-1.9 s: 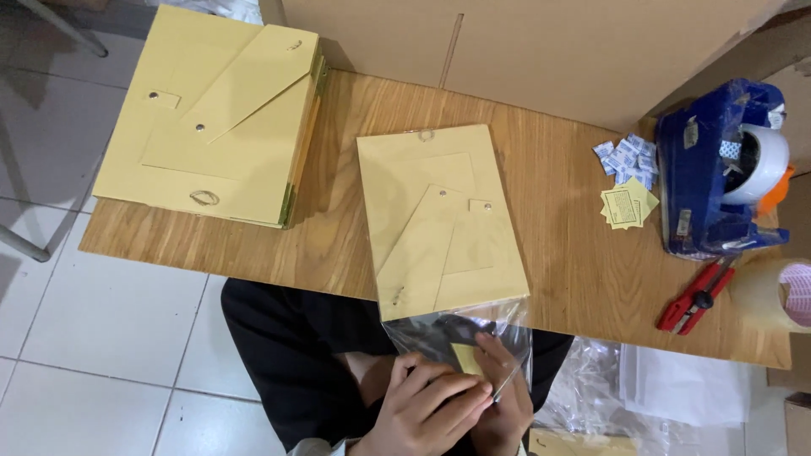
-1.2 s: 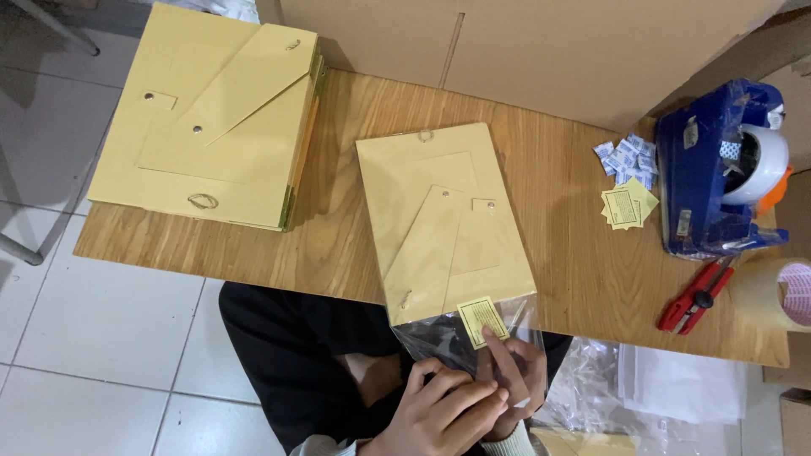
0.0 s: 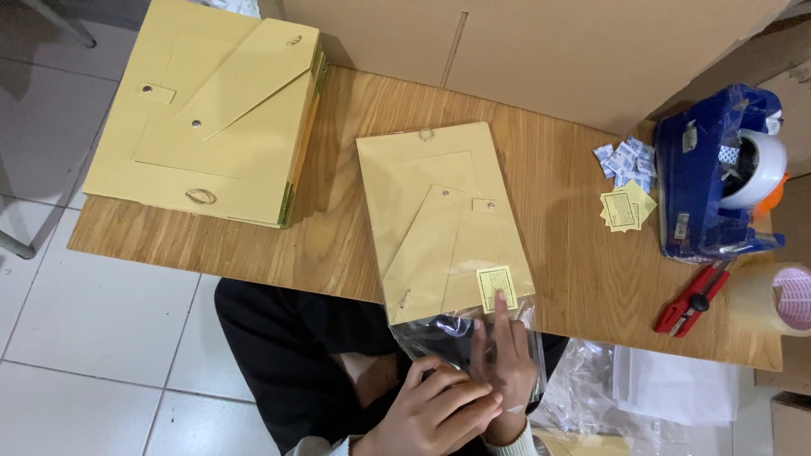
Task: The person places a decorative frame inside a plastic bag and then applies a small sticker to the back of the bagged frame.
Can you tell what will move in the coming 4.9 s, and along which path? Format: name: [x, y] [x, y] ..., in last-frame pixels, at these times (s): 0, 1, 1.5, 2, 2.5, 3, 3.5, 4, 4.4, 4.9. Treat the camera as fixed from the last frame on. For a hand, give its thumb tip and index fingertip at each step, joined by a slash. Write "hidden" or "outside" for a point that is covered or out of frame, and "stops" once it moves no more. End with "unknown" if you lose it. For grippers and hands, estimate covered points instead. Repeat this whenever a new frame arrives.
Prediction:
small yellow printed label: [497, 289] [488, 295] [485, 298] [487, 288] [490, 286] [502, 271] [504, 271] [488, 267] [500, 260] [494, 249]
left hand: [495, 404]/[494, 400] [432, 256]/[437, 213] stops
right hand: [477, 322]/[500, 296] [485, 316]/[491, 304] [468, 334]/[489, 306] [446, 333]/[483, 297] [476, 335]/[483, 313] [476, 326]/[488, 293] [476, 331]/[492, 302] [461, 335]/[472, 295] [468, 328]/[478, 287] [472, 326]/[477, 281]

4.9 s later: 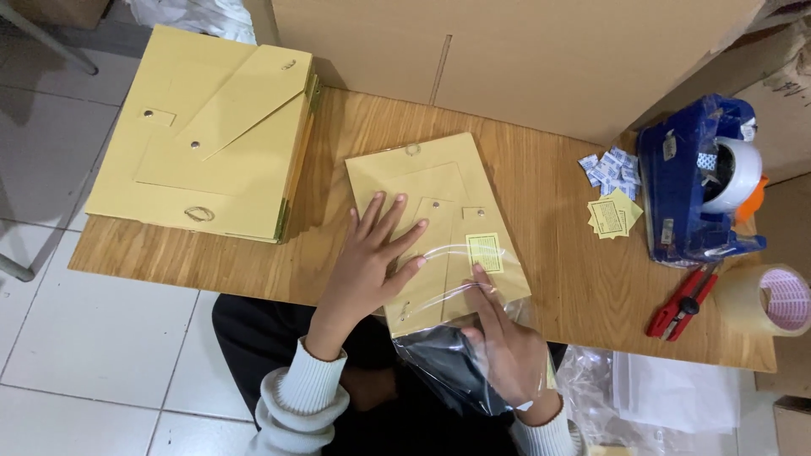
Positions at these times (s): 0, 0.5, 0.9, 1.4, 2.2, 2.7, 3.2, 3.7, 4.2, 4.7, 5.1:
small yellow printed label: [484, 253] [486, 252] [493, 242] stops
white and blue silica gel packet: hidden hidden hidden hidden hidden hidden [624, 179] [626, 162] [618, 315] [523, 406] [480, 340]
right hand: [464, 328]/[469, 285] [462, 328]/[484, 279] [461, 316]/[490, 270] [471, 338]/[496, 289] [622, 176]/[617, 154] [600, 185]/[613, 162] [620, 171]/[619, 164] [632, 168]/[639, 159] [617, 320]/[627, 313] [513, 414]/[506, 408] [490, 358]/[486, 332]

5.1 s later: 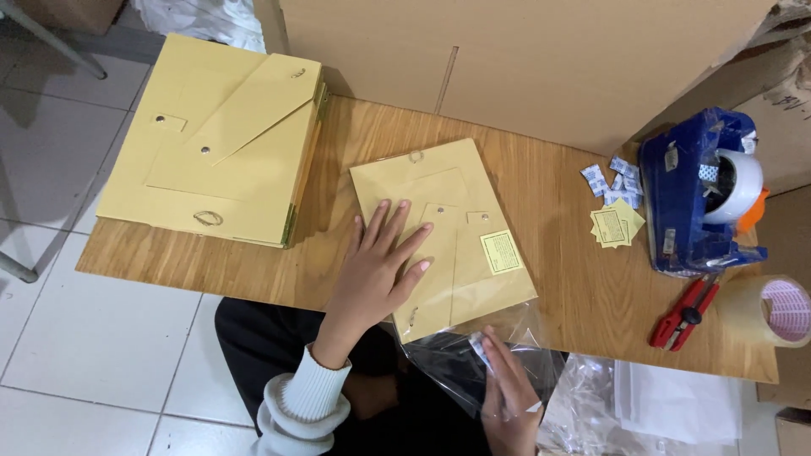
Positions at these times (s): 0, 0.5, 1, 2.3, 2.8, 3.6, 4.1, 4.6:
white and blue silica gel packet: [482, 350] [506, 370] [500, 334] [479, 275] stops
left hand: [426, 263]/[431, 225] [426, 265]/[432, 226] [427, 265]/[432, 227] [425, 267]/[429, 225] [425, 267]/[428, 223] [425, 265]/[427, 222] [429, 268]/[428, 222] [432, 274]/[449, 251]
right hand: [491, 368]/[487, 342] [512, 394]/[492, 366] [510, 344]/[502, 330] [466, 325]/[477, 283] [458, 327]/[478, 278] [456, 332]/[482, 284] [456, 323]/[482, 304] [457, 324]/[483, 287]

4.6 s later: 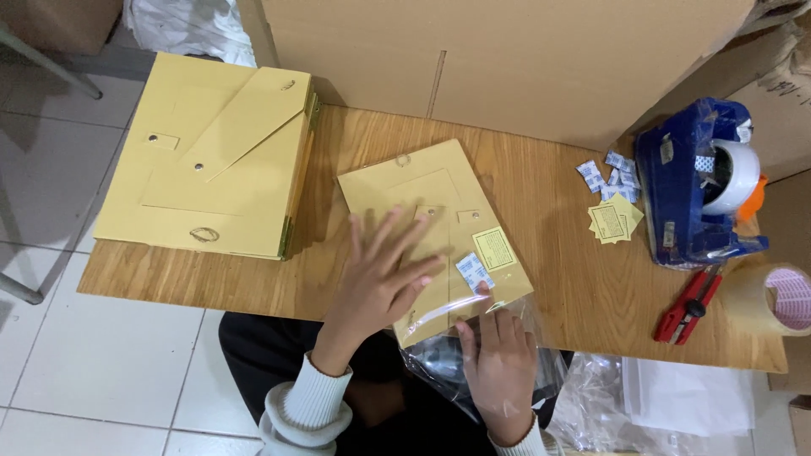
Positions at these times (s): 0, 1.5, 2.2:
left hand: [430, 277]/[445, 253] [444, 288]/[457, 272] [444, 288]/[460, 274]

